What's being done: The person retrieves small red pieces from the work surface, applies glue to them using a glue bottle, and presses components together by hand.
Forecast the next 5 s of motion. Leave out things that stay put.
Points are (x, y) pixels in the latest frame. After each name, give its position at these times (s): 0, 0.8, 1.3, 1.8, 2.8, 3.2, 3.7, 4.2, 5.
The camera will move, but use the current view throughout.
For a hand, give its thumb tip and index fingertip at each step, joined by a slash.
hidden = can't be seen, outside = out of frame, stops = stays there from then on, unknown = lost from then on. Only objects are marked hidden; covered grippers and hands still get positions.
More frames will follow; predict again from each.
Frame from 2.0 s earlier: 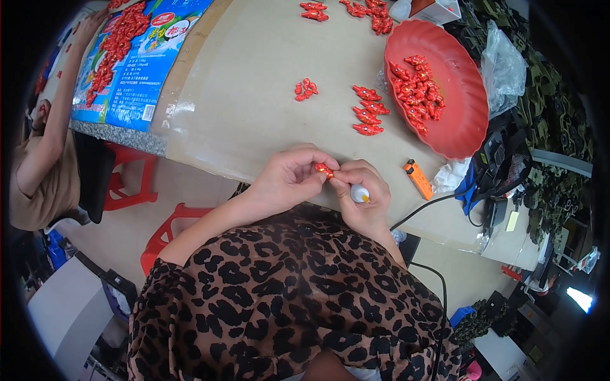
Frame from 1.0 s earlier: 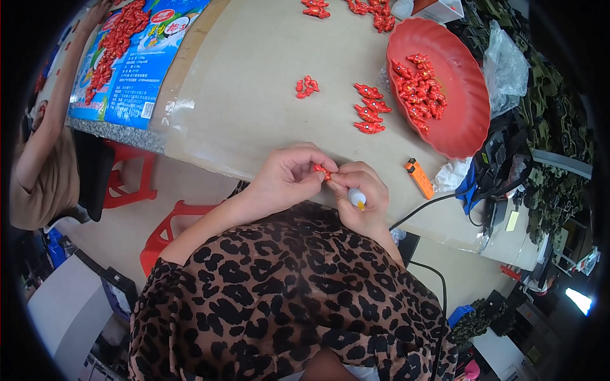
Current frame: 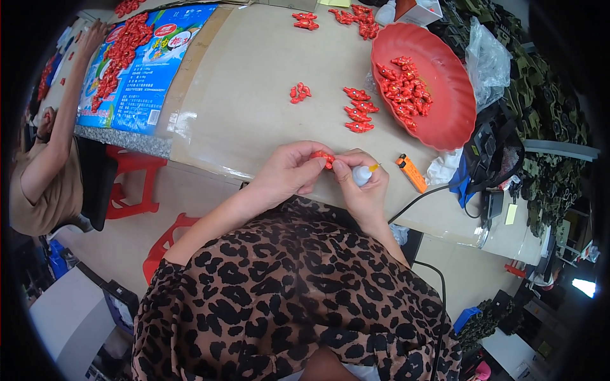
white glue bottle with yellow nozzle: (362, 174) (362, 172) (361, 174) (363, 174) (370, 165) (368, 168) (372, 153) (387, 149) (369, 165)
red plastic toy figure: (324, 158) (327, 158) (325, 158) (325, 155) (358, 136) stops
red plastic toy figure: hidden hidden hidden hidden hidden outside (287, 116) (312, 143) (311, 139)
left hand: (325, 161)/(336, 162) (319, 151)/(331, 147) (318, 154)/(326, 150) (319, 157)/(328, 146) outside outside (287, 114)/(303, 113) (314, 153)/(320, 131) (316, 149)/(312, 132)
right hand: (336, 165)/(336, 163) (336, 164)/(338, 159) (336, 166)/(339, 159) (339, 165)/(343, 156) (370, 170)/(376, 151) (368, 173)/(376, 148) (374, 159)/(374, 140) (393, 156)/(391, 141) (357, 168)/(372, 156)

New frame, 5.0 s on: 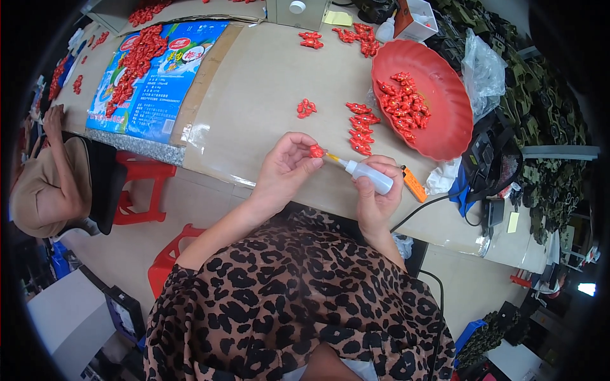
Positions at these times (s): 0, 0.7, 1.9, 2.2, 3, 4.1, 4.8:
red plastic toy figure: (316, 151) hidden (316, 153) (315, 152) (310, 157) stops

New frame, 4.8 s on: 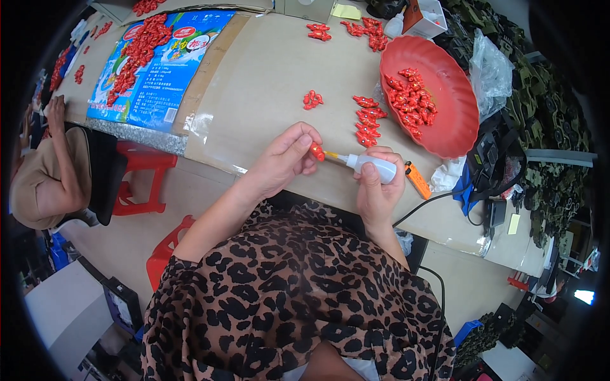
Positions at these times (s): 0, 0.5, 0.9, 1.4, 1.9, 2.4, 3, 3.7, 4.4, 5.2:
white glue bottle with yellow nozzle: (372, 168) (372, 167) (371, 168) (372, 167) (371, 168) (367, 172) (355, 123) (356, 105) (376, 146) (379, 146)
red plastic toy figure: (316, 151) (320, 146) (320, 144) (319, 143) (318, 143) (320, 144) (310, 148) (308, 148) (337, 157) (332, 158)
small red plastic limb piece: hidden hidden hidden hidden hidden hidden hidden (326, 112) (347, 133) (353, 131)
left hand: (310, 137)/(319, 144) (312, 145)/(319, 140) (311, 146)/(318, 139) (312, 145)/(316, 139) (312, 145)/(315, 139) (313, 147)/(316, 140) (298, 136)/(310, 143) (296, 133)/(313, 142) (328, 140)/(343, 143) (328, 141)/(340, 144)
right hand: (368, 166)/(376, 157) (368, 164)/(377, 158) (365, 167)/(374, 158) (366, 166)/(376, 159) (363, 165)/(375, 158) (353, 170)/(372, 161) (351, 126)/(358, 112) (330, 113)/(337, 107) (351, 138)/(353, 131) (362, 135)/(359, 131)

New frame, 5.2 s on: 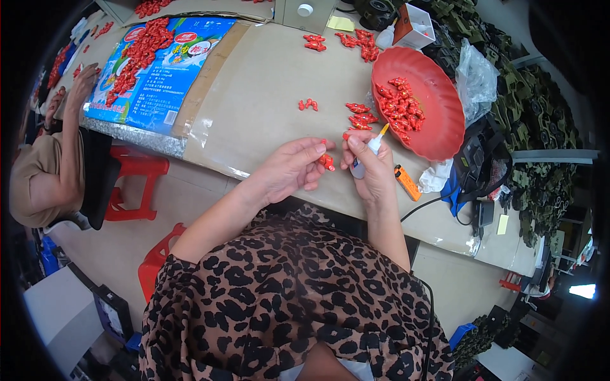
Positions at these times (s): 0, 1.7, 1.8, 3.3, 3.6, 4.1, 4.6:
white glue bottle with yellow nozzle: (370, 150) (369, 177) (369, 177) (362, 173) (358, 181) stops
small red plastic limb piece: (346, 136) (337, 167) (336, 167) (331, 165) hidden hidden hidden
left hand: (323, 146)/(333, 150) (318, 155)/(330, 164) (318, 155)/(330, 164) (321, 163)/(335, 159) (322, 166)/(335, 163) (323, 171)/(334, 169) (324, 173)/(335, 167)
right hand: (354, 140)/(351, 136) (345, 170)/(344, 171) (345, 170)/(345, 171) (338, 168)/(337, 167) (334, 172)/(336, 172) stops

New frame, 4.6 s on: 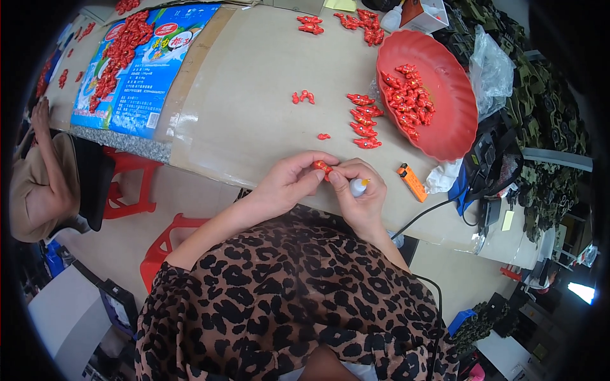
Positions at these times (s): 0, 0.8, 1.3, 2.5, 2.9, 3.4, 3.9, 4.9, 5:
white glue bottle with yellow nozzle: (358, 187) (355, 187) (359, 185) (348, 196) (346, 198) (343, 202) (339, 207) (347, 196) (348, 195)
red plastic toy figure: (323, 169) (321, 167) (323, 167) (318, 172) (317, 172) (316, 175) (313, 177) (317, 174) (319, 175)
left hand: (323, 174)/(336, 166) (325, 174)/(337, 165) (324, 173)/(336, 164) (318, 172)/(332, 173) (319, 174)/(331, 174) (316, 175)/(328, 177) (315, 181)/(329, 179) (316, 173)/(329, 174) (317, 172)/(330, 173)
right hand: (333, 174)/(336, 176) (332, 174)/(335, 175) (334, 174)/(337, 174) (326, 182)/(334, 180) (325, 182)/(332, 180) (323, 186)/(331, 184) (324, 193)/(328, 186) (325, 181)/(333, 179) (326, 181)/(333, 179)

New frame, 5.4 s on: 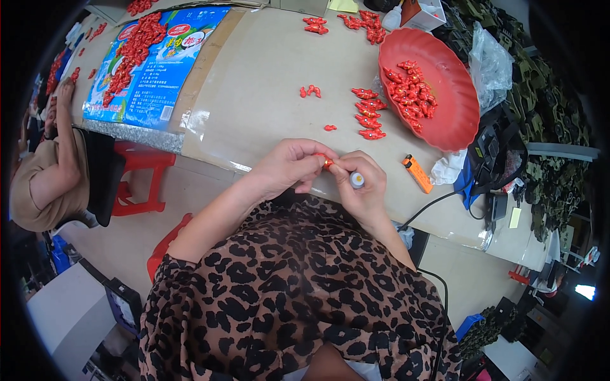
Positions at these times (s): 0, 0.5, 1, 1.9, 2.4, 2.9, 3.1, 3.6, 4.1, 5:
white glue bottle with yellow nozzle: (356, 179) (359, 178) (367, 172) (366, 172) (365, 158) (364, 156) (385, 171) (396, 162) (373, 156) (384, 146)
red plastic toy figure: (327, 162) (326, 159) (331, 158) (331, 160) (327, 158) (327, 157) (336, 159) (372, 140) (367, 134) (367, 134)
red plastic toy figure: hidden hidden hidden hidden hidden hidden hidden hidden outside (315, 136)
left hand: (326, 162)/(337, 163) (328, 162)/(337, 162) (326, 153)/(336, 156) (326, 155)/(340, 156) (331, 164)/(342, 158) (329, 162)/(340, 156) (338, 167)/(344, 157) (365, 145)/(369, 132) outside (311, 145)/(318, 127)
right hand: (334, 169)/(340, 168) (336, 166)/(339, 167) (341, 164)/(341, 164) (340, 165)/(341, 161) (338, 163)/(341, 164) (338, 160)/(339, 159) (377, 154)/(371, 154) (399, 158)/(405, 142) (381, 156)/(375, 137) (395, 150)/(391, 134)

